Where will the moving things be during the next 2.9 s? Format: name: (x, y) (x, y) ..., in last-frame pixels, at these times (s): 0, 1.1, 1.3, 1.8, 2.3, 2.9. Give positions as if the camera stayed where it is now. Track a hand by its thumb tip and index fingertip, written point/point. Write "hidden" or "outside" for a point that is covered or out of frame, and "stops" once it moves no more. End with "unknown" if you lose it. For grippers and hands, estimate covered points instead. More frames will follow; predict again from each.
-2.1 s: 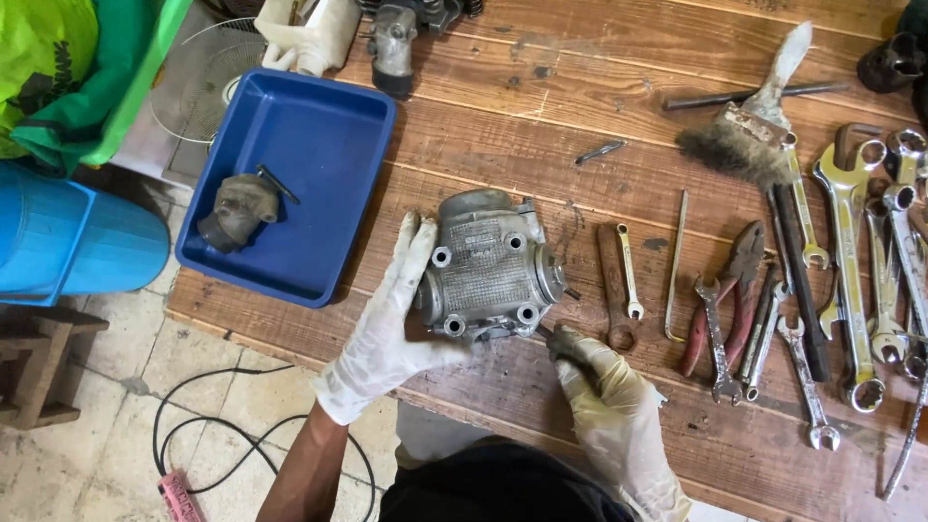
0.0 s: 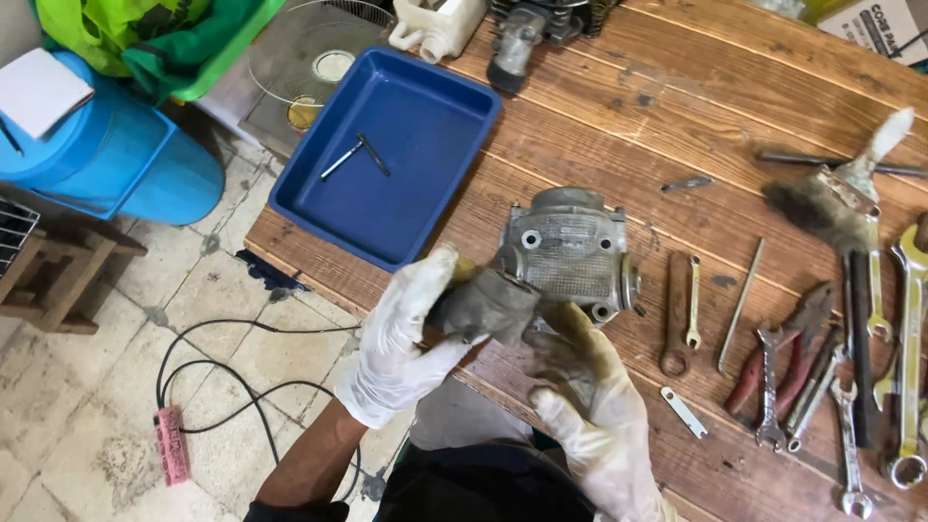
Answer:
grey metal intake elbow with black rubber end: (486, 306) (528, 385) (528, 415) (589, 453) (678, 463) (696, 435)
left hand: (476, 330)/(443, 260) (481, 397)/(490, 318) (475, 445)/(470, 355) (518, 466)/(511, 361) (563, 326)/(596, 250) (555, 314)/(594, 210)
right hand: (535, 395)/(565, 306) (566, 430)/(565, 337) (547, 446)/(537, 366) (594, 470)/(561, 376) (635, 489)/(604, 411) (629, 456)/(661, 379)

